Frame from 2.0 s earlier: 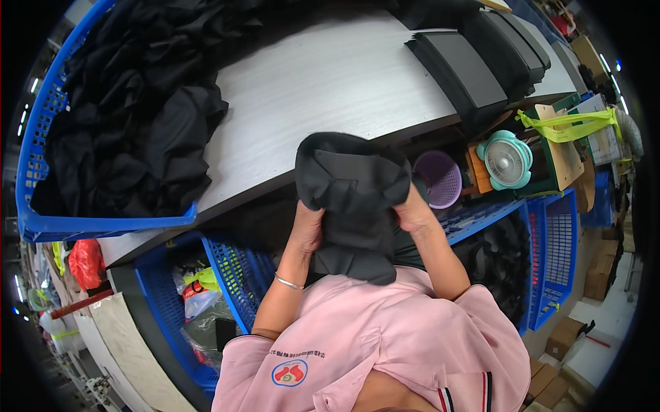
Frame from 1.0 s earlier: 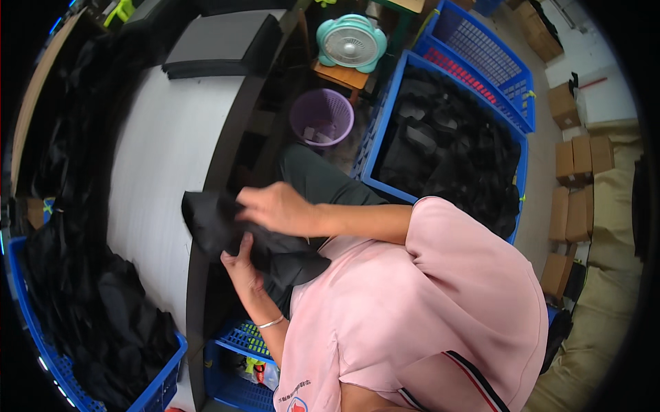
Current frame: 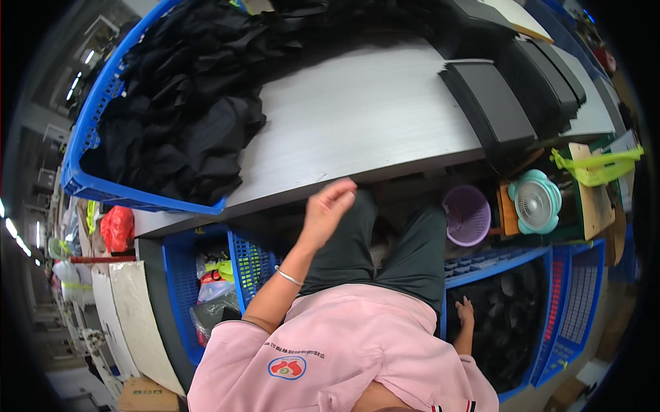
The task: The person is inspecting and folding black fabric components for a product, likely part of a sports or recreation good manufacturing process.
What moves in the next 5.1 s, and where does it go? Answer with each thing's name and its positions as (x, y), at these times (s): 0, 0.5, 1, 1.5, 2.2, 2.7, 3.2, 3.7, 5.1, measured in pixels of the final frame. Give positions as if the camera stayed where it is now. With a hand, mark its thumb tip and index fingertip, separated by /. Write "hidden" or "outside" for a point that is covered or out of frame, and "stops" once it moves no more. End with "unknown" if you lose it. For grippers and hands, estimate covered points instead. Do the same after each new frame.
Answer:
black fabric sleeve: (222, 134) (229, 137) (351, 139) (366, 143) (417, 198) (402, 192) (346, 195) (380, 271) (336, 238)
left hand: (351, 197)/(353, 186) (212, 161)/(207, 155) (332, 160)/(322, 151) (375, 170)/(376, 166) (413, 273)/(419, 270) (374, 172)/(377, 176) (307, 126)/(316, 132) (383, 208)/(381, 211) (363, 191)/(365, 159)
right hand: (455, 303)/(464, 295) (452, 253)/(456, 247) (369, 168)/(382, 144) (376, 204)/(375, 193) (411, 177)/(412, 157) (386, 159)/(384, 161) (392, 236)/(398, 222) (409, 248)/(400, 245) (380, 225)/(379, 222)

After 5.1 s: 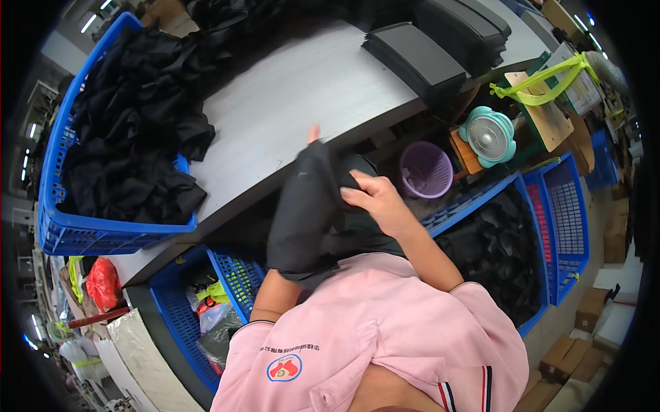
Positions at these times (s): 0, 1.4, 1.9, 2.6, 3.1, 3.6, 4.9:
black fabric sleeve: (307, 211) (271, 141) (308, 99) (318, 99) (321, 101) (305, 97) (313, 92)
left hand: (319, 159)/(312, 134) (268, 157)/(273, 146) (277, 141)/(263, 134) (305, 123)/(303, 114) (305, 120)/(303, 112) (294, 125)/(287, 111) (324, 107)/(312, 91)
right hand: (344, 186)/(343, 185) (323, 103)/(332, 108) (362, 107)/(358, 106) (345, 110)/(342, 102) (342, 110)/(322, 114) (357, 101)/(359, 90) (419, 74)/(427, 63)

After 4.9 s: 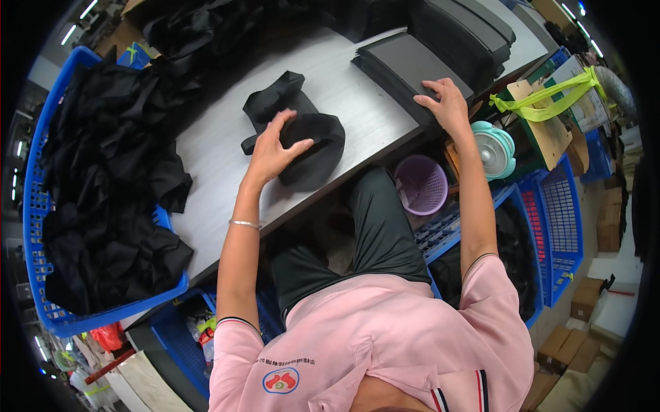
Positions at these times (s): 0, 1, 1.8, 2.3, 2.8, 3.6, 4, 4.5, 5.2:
black fabric sleeve: (297, 129) (290, 139) (290, 139) (290, 139) (290, 139) (335, 157) (339, 158) (324, 173) (313, 170)
dark gray stiff insert: (415, 68) (316, 251) (277, 220) (267, 218) (316, 216) (348, 220) (361, 221) (356, 230) hidden
left hand: (312, 145)/(296, 122) (313, 225)/(340, 202) (241, 213)/(267, 191) (233, 211)/(250, 193) (331, 214)/(318, 192) (359, 226)/(381, 206) (341, 229)/(314, 193) (341, 227)/(333, 193) (333, 220)/(316, 193)
right hand: (419, 96)/(428, 82) (367, 253)/(372, 248) (348, 269)/(340, 240) (335, 251)/(334, 242) (341, 241)/(347, 208) (334, 199)/(331, 192) (364, 165)/(352, 154) (362, 175)/(341, 169) (338, 162)/(322, 156)

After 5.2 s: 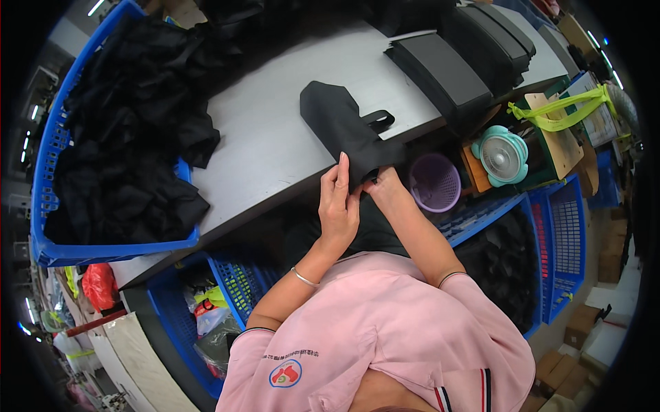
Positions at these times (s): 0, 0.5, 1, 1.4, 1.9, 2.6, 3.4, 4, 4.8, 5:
black fabric sleeve: (346, 130) (344, 108) (339, 124) (327, 124) (346, 133) (366, 178) (349, 166) (352, 158) stops
left hand: (355, 187)/(345, 153) (326, 170)/(315, 141) (315, 186)/(322, 179) (343, 189)/(345, 191) (331, 193)/(325, 186) (327, 187)/(334, 176) (315, 220)/(315, 230) (319, 211)/(317, 222) (326, 216)/(324, 225) (319, 211)/(318, 211)
right hand: (367, 134)/(352, 128) (352, 118)/(343, 113) (344, 161)/(339, 151) (328, 175)/(327, 162) (334, 179)/(338, 178) (411, 183)/(412, 176) (368, 172)/(369, 184) (382, 123)/(388, 119) (379, 118)/(388, 122) (376, 118)/(384, 119)

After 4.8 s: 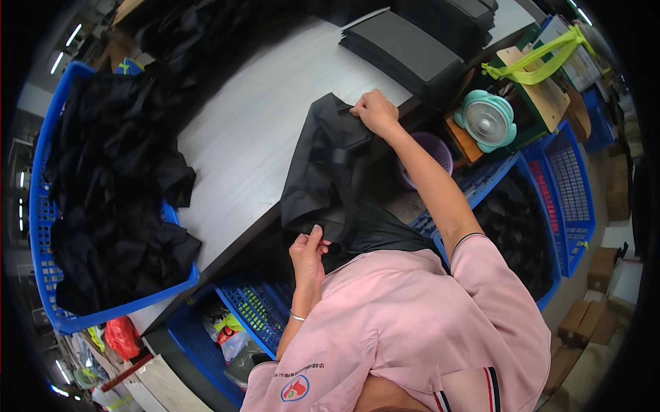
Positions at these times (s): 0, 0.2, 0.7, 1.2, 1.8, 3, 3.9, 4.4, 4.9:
black fabric sleeve: (326, 170) (322, 164) (375, 200) (487, 259) hidden hidden hidden hidden hidden
black fabric sleeve: hidden hidden hidden hidden hidden (235, 174) (296, 188) (372, 185) (381, 188)
left hand: (317, 226)/(317, 236) (309, 224)/(308, 222) (319, 217)/(318, 204) (309, 222)/(312, 219) (308, 241)/(310, 238) (264, 183)/(261, 174) (359, 226)/(349, 225) (407, 253)/(398, 250) (325, 152)/(321, 152)
right hand: (349, 113)/(360, 115) (347, 114)/(356, 112) (418, 201)/(411, 189) (463, 274)/(456, 271) (455, 241)/(474, 229) (300, 209)/(280, 194) (302, 163)/(290, 149) (331, 120)/(312, 114) (339, 135)/(326, 124)

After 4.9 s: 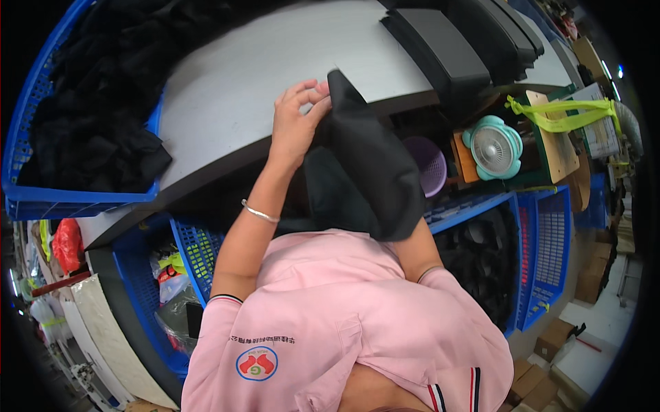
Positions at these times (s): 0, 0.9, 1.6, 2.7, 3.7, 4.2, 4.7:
black fabric sleeve: (373, 160) (305, 98) (325, 97) (280, 162) (284, 147) (282, 103) (303, 70)
left hand: (331, 102)/(326, 102) (270, 62)/(276, 69) (314, 63)/(317, 69) (306, 99)/(290, 89) (308, 153)/(307, 129) (268, 137)/(268, 122) (284, 114)/(269, 101)
right hand: (350, 94)/(340, 81) (298, 142)/(293, 131) (364, 80)/(357, 76) (353, 132)/(350, 126) (340, 115)/(348, 88) (358, 55)/(359, 58) (334, 110)/(344, 100)

